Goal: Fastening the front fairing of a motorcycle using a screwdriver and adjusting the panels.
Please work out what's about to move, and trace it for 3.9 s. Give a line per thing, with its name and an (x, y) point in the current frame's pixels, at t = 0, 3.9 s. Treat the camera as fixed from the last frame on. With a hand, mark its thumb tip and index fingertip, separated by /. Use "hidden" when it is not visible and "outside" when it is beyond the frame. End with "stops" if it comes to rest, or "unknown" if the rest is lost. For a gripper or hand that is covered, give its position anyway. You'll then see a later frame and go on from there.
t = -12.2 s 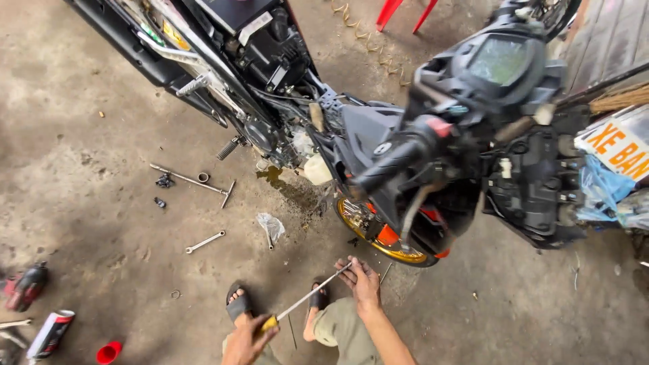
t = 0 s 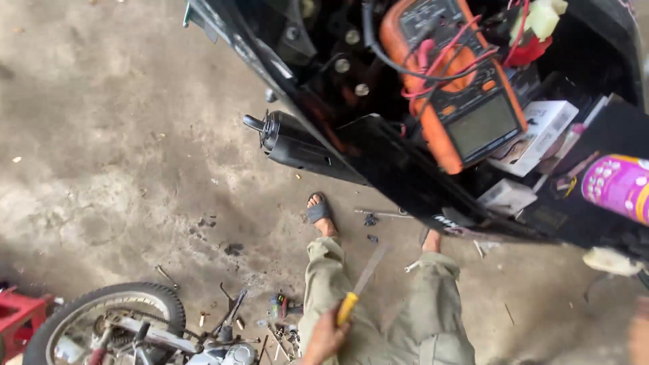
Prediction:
long screwdriver with yellow handle: (357, 289) outside
left hand: (350, 318)/(342, 298) outside
right hand: (591, 306)/(606, 293) outside

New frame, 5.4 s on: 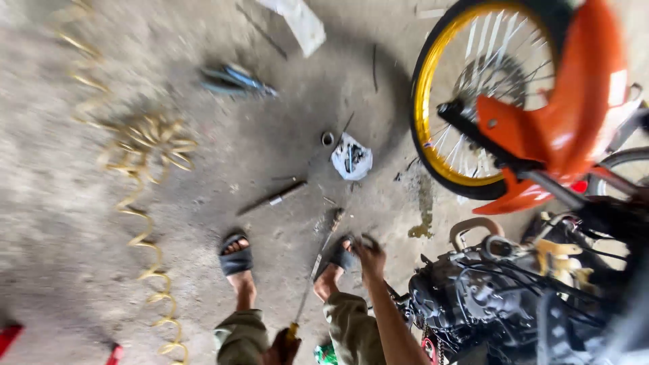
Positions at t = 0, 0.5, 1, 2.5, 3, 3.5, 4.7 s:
long screwdriver with yellow handle: (301, 307) hidden hidden outside outside outside outside
right hand: (357, 238)/(360, 237) outside outside outside outside outside outside

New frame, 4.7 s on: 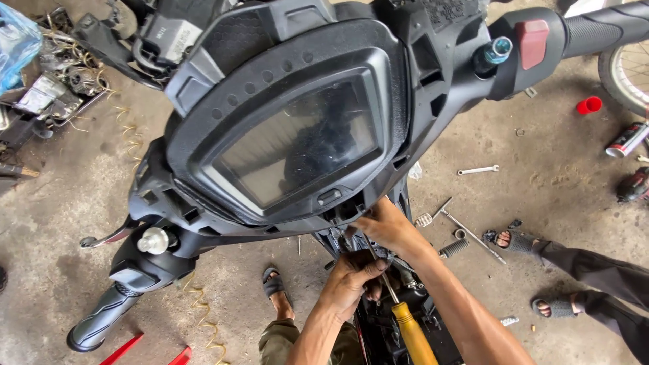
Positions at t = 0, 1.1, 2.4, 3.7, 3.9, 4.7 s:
long screwdriver with yellow handle: (394, 300) (386, 303) (396, 289) (394, 285) (397, 284) (381, 280)
left hand: (384, 265)/(386, 266) (376, 252)/(388, 261) (371, 233)/(382, 239) (361, 218)/(374, 226) (361, 216)/(371, 222) (352, 258)/(357, 251)
right hand: (348, 220)/(344, 217) (413, 343)/outside (421, 328)/(393, 311) (396, 338)/(408, 305) (403, 333)/(412, 299) (394, 319)/(403, 288)

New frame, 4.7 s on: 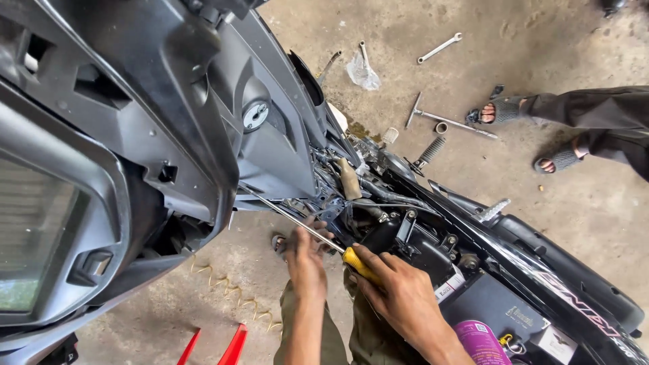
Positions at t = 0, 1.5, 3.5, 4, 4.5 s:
long screwdriver with yellow handle: (333, 245) (327, 263) (327, 262) (328, 267) (322, 268)
left hand: (303, 229)/(310, 217) (265, 194)/(275, 181) (257, 189)/(271, 186) (258, 184)/(264, 187) (252, 186)/(264, 188)
right hand: (357, 279)/(358, 244) (350, 295)/(349, 266) (360, 315)/(359, 284) (359, 329)/(361, 287) (355, 340)/(368, 292)

